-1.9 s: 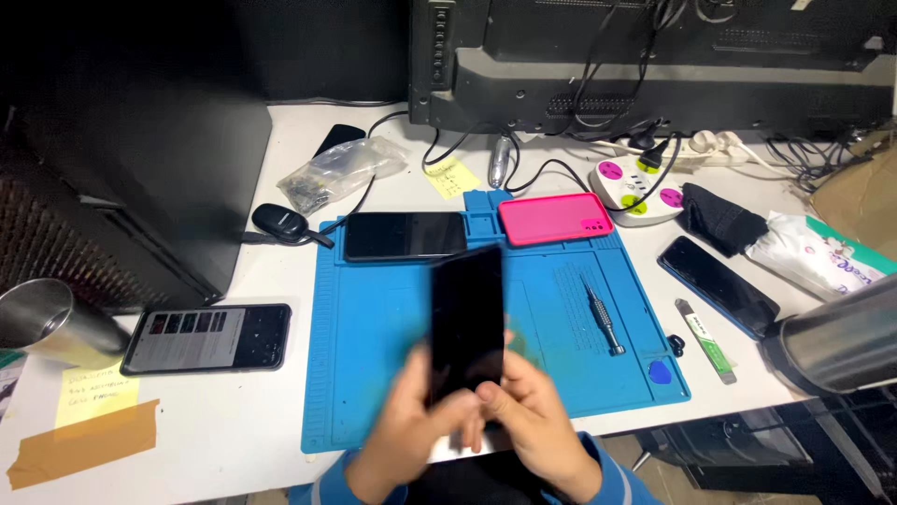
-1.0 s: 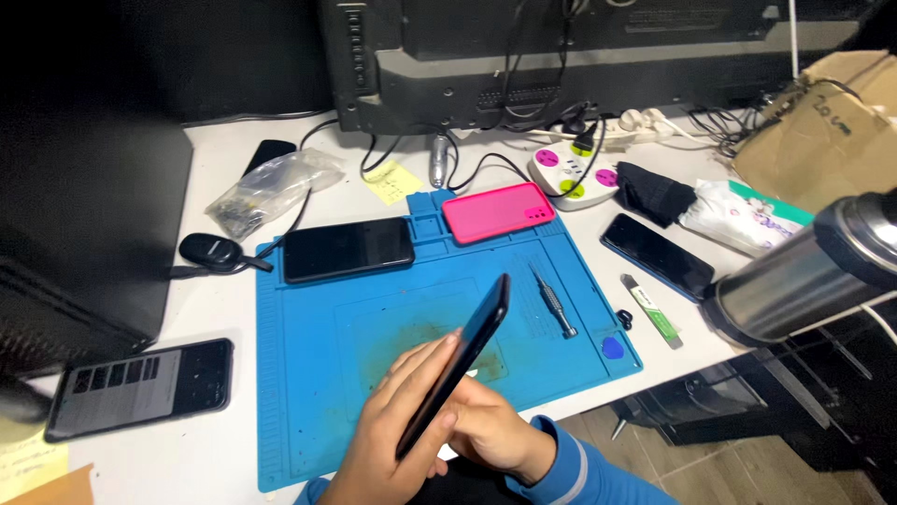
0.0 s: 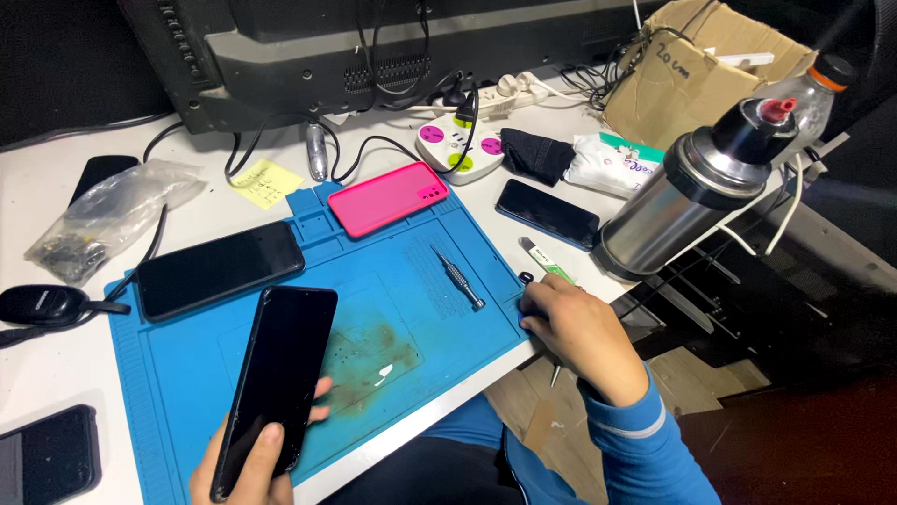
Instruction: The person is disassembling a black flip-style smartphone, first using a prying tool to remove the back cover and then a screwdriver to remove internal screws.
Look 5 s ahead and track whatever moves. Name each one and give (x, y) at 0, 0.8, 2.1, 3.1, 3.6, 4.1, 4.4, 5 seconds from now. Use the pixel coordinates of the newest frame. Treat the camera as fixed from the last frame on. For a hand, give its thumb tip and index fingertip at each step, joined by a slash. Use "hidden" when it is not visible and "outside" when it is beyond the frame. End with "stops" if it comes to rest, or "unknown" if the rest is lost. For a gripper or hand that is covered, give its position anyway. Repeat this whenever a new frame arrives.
black smartphone with red sticker: (276, 389) (292, 384) (357, 397) (357, 402) (358, 408) (358, 408) (357, 408) (354, 399)
left hand: (284, 421)/(291, 381) (294, 413)/(304, 379) (352, 425)/(363, 373) (357, 422)/(365, 376) (362, 426)/(367, 380) (360, 428)/(367, 382) (359, 425)/(369, 380) (350, 427)/(356, 387)
right hand: (525, 325)/(531, 314) (519, 306)/(530, 304) (413, 302)/(400, 306) (399, 327)/(390, 332) (398, 338)/(386, 338) (407, 336)/(388, 334) (403, 334)/(388, 340) (519, 284)/(514, 284)

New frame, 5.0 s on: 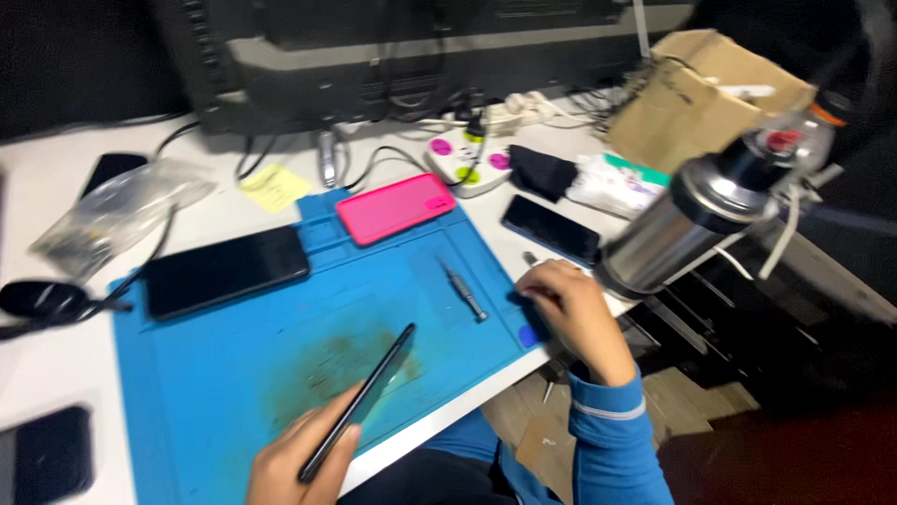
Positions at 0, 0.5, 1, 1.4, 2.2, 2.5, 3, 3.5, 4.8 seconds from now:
black smartphone with red sticker: (359, 401) (359, 399) (364, 398) (357, 412) (350, 416) (360, 401) (362, 399) (362, 396) (315, 402)
small black SIM tray: hidden hidden hidden hidden hidden hidden (485, 272) (494, 294) (494, 294)
left hand: (354, 429)/(361, 389) (360, 422)/(367, 385) (359, 423)/(368, 383) (361, 424)/(371, 381) (357, 426)/(366, 384) (359, 422)/(369, 386) (359, 423)/(368, 385) (360, 424)/(367, 387) (295, 428)/(306, 374)
right hand: (524, 294)/(519, 294) (526, 304)/(510, 299) (491, 308)/(487, 297) (418, 350)/(396, 345) (386, 355)/(390, 349) (432, 314)/(418, 302) (506, 258)/(497, 261) (515, 292)/(495, 277) (347, 453)/(316, 306)

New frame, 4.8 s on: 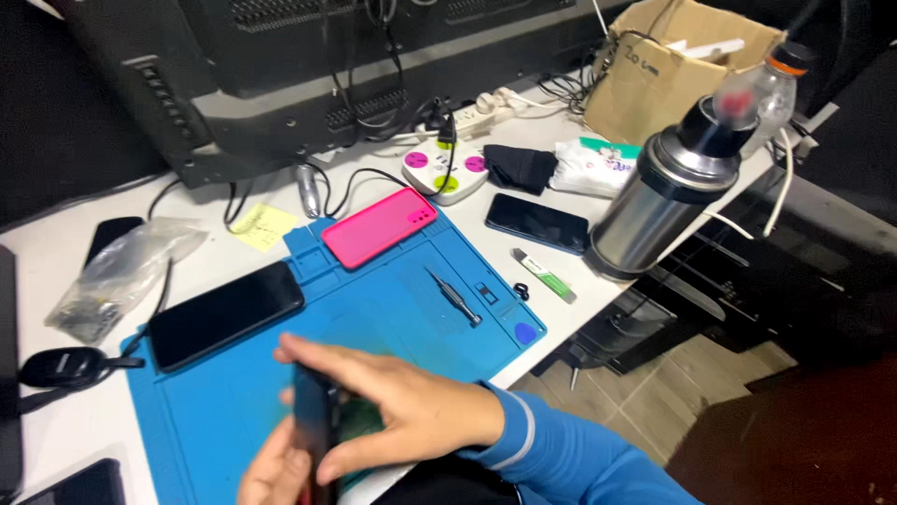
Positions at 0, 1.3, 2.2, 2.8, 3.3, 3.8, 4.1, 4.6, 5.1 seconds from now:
black smartphone with red sticker: (315, 428) (289, 468) (288, 464) (292, 465) (289, 462) (306, 455) (284, 451) (283, 453) (296, 452)
blue plastic prying pick: (526, 332) (295, 429) (295, 430) (299, 431) (312, 437) (321, 423) (312, 435) (311, 452) (320, 446)
left hand: (307, 453)/(315, 399) (267, 470)/(291, 415) (277, 468)/(294, 411) (287, 472)/(283, 412) (353, 483)/(286, 418) (350, 495)/(289, 398) (304, 483)/(285, 388) (306, 481)/(283, 393) (319, 489)/(265, 410)
right hand: (333, 476)/(287, 341) (309, 416)/(309, 424) (307, 426)/(294, 427) (310, 429)/(297, 430) (316, 433)/(313, 440) (325, 427)/(320, 430) (321, 432)/(300, 432) (316, 449)/(327, 464) (326, 444)/(330, 458)

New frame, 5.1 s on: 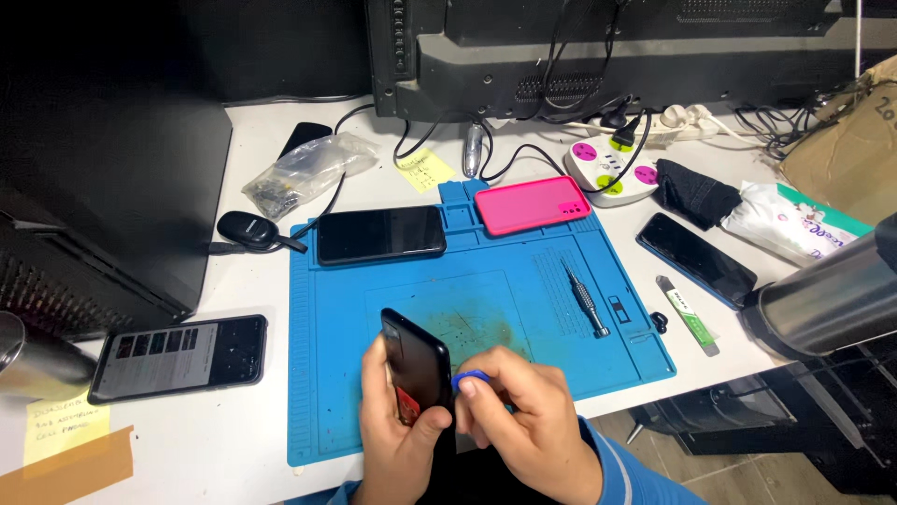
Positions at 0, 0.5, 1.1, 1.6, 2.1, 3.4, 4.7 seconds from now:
black smartphone with red sticker: (418, 376) (407, 376) (419, 364) (425, 357) (441, 365) (446, 358) (449, 365)
blue plastic prying pick: (469, 379) (462, 404) (472, 374) (480, 368) (495, 382) (487, 386) (496, 397)
left hand: (438, 417)/(394, 328) (434, 406)/(377, 330) (439, 403)/(433, 318) (465, 392)/(433, 304) (461, 382)/(453, 295) (494, 399)/(459, 324) (499, 399)/(449, 306)
right hand: (466, 379)/(461, 394) (457, 401)/(459, 426) (469, 380)/(472, 375) (483, 372)/(477, 369) (495, 386)/(493, 375) (485, 388)/(487, 383) (497, 397)/(491, 393)

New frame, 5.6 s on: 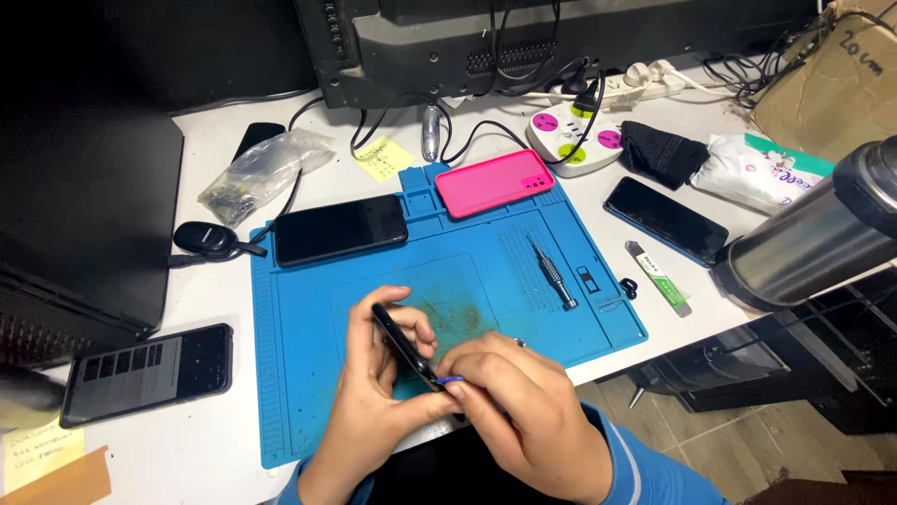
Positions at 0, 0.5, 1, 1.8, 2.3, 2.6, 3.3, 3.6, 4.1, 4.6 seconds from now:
black smartphone with red sticker: (411, 355) (412, 355) (411, 356) (406, 358) (408, 359) (411, 362) (398, 358) (394, 356) (376, 350) (360, 357)
left hand: (466, 396)/(410, 298) (467, 399)/(407, 299) (464, 397)/(407, 300) (464, 395)/(400, 302) (466, 394)/(400, 302) (471, 395)/(404, 303) (452, 404)/(386, 303) (444, 384)/(377, 297) (397, 350)/(328, 281) (378, 357)/(312, 281)
right hand: (455, 382)/(448, 379) (465, 373)/(458, 378) (460, 378)/(455, 386) (456, 381)/(461, 386) (456, 382)/(460, 383) (461, 386)/(460, 382) (457, 395)/(459, 397) (458, 402)/(464, 401) (460, 398)/(464, 395) (445, 390)/(442, 390)

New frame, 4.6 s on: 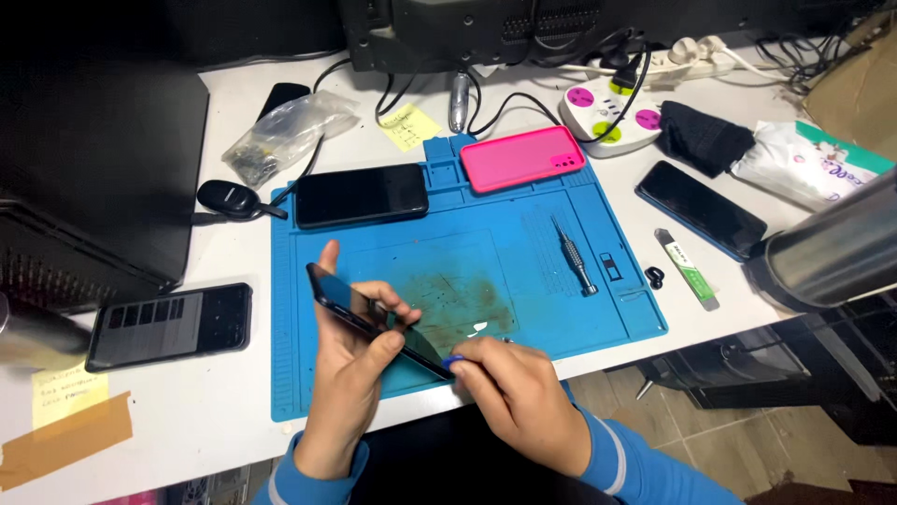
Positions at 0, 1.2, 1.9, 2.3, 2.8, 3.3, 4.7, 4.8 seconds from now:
black smartphone with red sticker: (376, 325) (389, 309) (386, 308) (395, 307) (386, 303) (376, 289) stops
blue plastic prying pick: (453, 362) (437, 351) (428, 351) (438, 369) (433, 369) (440, 360) (452, 366) (451, 362)
left hand: (394, 327)/(331, 246) (336, 260)/(381, 273) (338, 257)/(384, 273) (351, 257)/(390, 274) (431, 298)/(391, 266) (426, 288)/(387, 264) (411, 281)/(379, 256) (408, 278)/(383, 250)
right hand: (459, 365)/(455, 365) (438, 357)/(438, 360) (426, 360)/(433, 364) (437, 378)/(456, 382) (433, 379)/(458, 383) (439, 373)/(444, 370) (452, 375)/(448, 365) (452, 376)/(450, 358)

